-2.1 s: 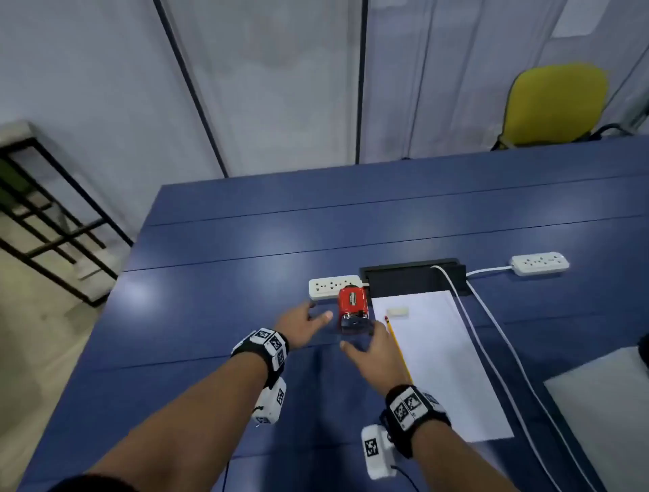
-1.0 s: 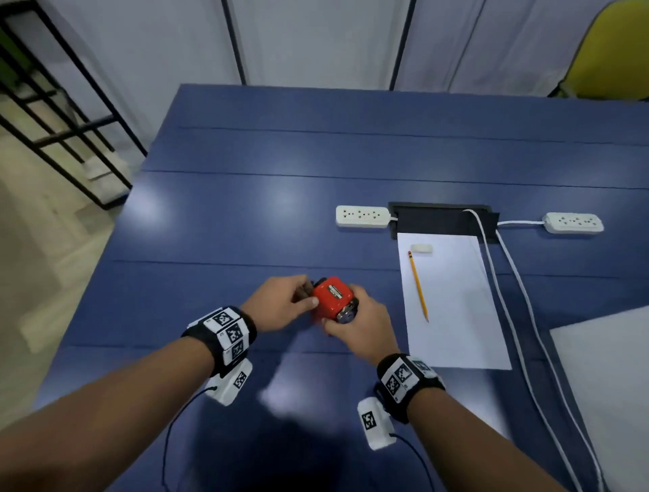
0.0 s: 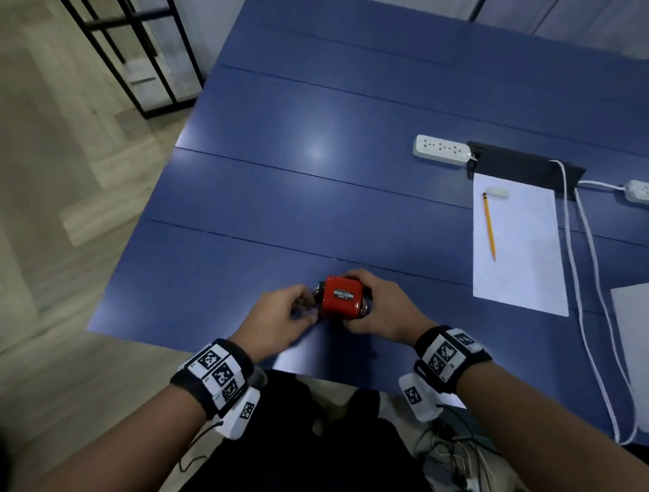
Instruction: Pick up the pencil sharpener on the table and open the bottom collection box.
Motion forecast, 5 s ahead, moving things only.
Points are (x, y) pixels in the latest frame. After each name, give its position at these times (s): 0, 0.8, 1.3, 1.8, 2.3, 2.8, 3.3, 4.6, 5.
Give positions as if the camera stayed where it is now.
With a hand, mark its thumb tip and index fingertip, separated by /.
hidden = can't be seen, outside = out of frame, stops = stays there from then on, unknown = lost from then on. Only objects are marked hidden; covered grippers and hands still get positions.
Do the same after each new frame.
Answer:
red pencil sharpener: (343, 297) (345, 303) (340, 307) (338, 303) (340, 302) (340, 302) (341, 313) stops
left hand: (317, 318)/(311, 309) (335, 330)/(320, 303) (324, 336)/(309, 299) (329, 322)/(321, 297) (330, 318)/(324, 293) (328, 317)/(328, 297) (333, 330)/(342, 273) (310, 308)/(352, 291) (310, 309)/(353, 291)
right hand: (348, 326)/(342, 281) (353, 333)/(346, 292) (343, 332)/(341, 272) (331, 319)/(332, 275) (330, 320)/(334, 274) (330, 319)/(334, 274) (339, 338)/(354, 276) (328, 331)/(357, 319) (330, 332)/(360, 321)

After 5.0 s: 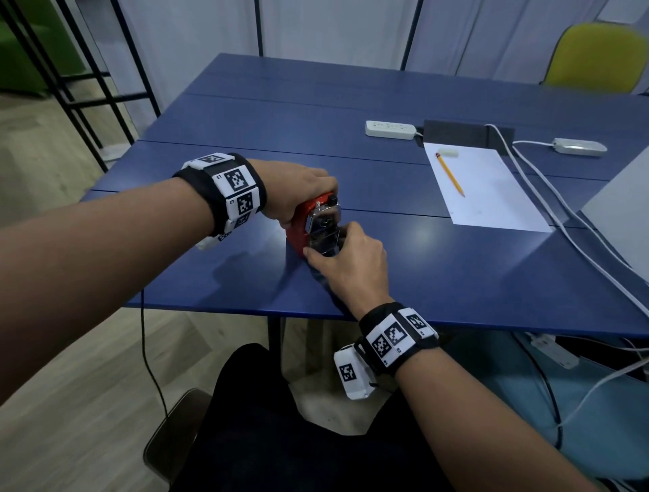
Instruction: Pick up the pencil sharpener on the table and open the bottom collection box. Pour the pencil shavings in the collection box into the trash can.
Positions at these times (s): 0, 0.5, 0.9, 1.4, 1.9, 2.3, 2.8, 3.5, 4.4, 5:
clear plastic collection box: (324, 244) (326, 246) (326, 244) (326, 243) (326, 243) (327, 246) (346, 263) (356, 270) (273, 321) (232, 354)
brown pencil shavings: hidden hidden hidden hidden (323, 243) (324, 244) (343, 259) (353, 264) (263, 321) (224, 352)
left hand: (279, 227)/(324, 201) (280, 226)/(324, 200) (280, 226)/(323, 200) (281, 226)/(323, 200) (281, 228)/(322, 200) (281, 227)/(323, 201) (284, 223)/(331, 200) (317, 286)/(313, 243) (265, 357)/(259, 292) (224, 395)/(215, 326)
right hand: (305, 247)/(338, 240) (299, 248)/(341, 226) (305, 243)/(338, 236) (300, 247)/(337, 234) (307, 247)/(339, 237) (309, 249)/(342, 241) (333, 275)/(365, 251) (350, 293)/(375, 256) (280, 357)/(288, 294) (258, 331)/(251, 339)

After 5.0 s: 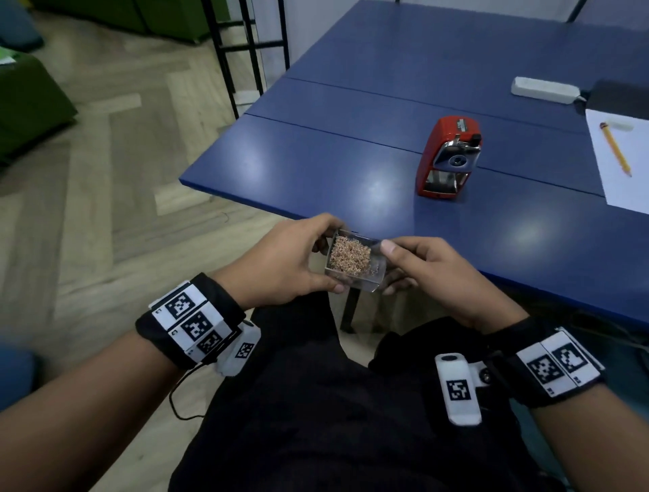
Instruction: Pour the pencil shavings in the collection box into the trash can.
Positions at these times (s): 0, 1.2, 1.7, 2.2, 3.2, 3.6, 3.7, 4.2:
clear plastic collection box: (355, 261) (279, 308) (288, 329) (282, 331) (279, 335) (275, 338) stops
brown pencil shavings: (350, 256) (275, 307) (283, 329) (275, 339) (267, 351) hidden hidden hidden
left hand: (343, 291)/(344, 233) (255, 310)/(263, 275) (221, 269)/(227, 263) (222, 266)/(228, 260) (226, 267)/(232, 261) stops
right hand: (384, 245)/(370, 255) (287, 303)/(289, 310) (287, 334)/(300, 327) (285, 340)/(293, 326) (289, 344)/(287, 327) (291, 345)/(283, 330) stops

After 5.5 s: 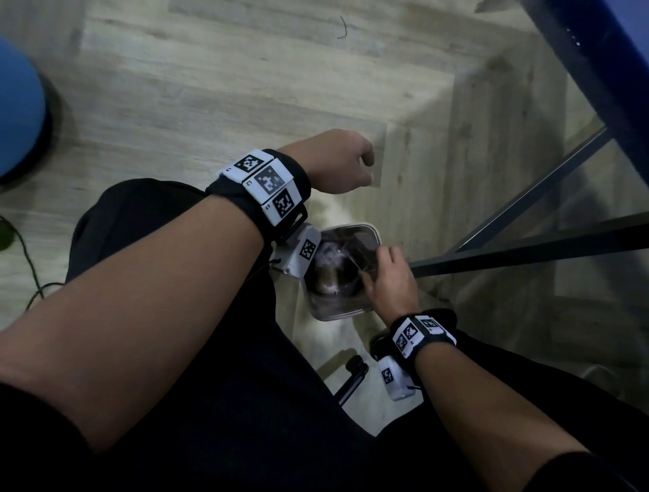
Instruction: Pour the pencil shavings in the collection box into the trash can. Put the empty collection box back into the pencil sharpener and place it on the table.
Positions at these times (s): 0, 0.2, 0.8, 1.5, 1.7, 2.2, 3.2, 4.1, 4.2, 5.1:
clear plastic collection box: (359, 255) (354, 261) (369, 262) (544, 368) outside outside outside outside outside outside
left hand: (371, 170)/(370, 160) (375, 172)/(372, 160) (404, 180)/(397, 157) (514, 426)/(562, 341) outside outside outside outside outside outside
right hand: (365, 276)/(373, 262) (360, 281)/(366, 263) (381, 255)/(388, 251) (613, 355)/(552, 355) outside outside outside outside outside outside

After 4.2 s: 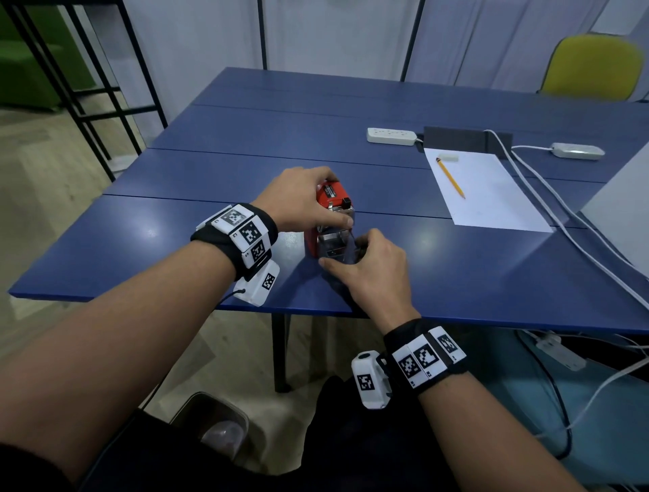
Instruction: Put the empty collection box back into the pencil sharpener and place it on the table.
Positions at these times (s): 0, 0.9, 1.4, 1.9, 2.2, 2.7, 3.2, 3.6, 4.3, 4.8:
red pencil sharpener: (331, 218) (329, 221) (330, 219) (331, 216) (331, 216) (333, 219) (329, 214) (349, 205) (416, 136) (410, 135)
left hand: (353, 221)/(336, 186) (325, 274)/(310, 209) (325, 264)/(315, 212) (322, 256)/(315, 211) (320, 253)/(314, 213) (299, 266)/(292, 212) (293, 281)/(276, 243) (292, 283)/(274, 247) (296, 281)/(279, 231) (299, 284)/(272, 223)
right hand: (322, 258)/(355, 246) (350, 264)/(359, 222) (342, 256)/(343, 229) (341, 246)/(350, 231) (343, 242)/(352, 232) (335, 242)/(355, 218) (304, 231)/(349, 174) (333, 221)/(362, 175) (402, 143)/(433, 113) (398, 138)/(426, 115)

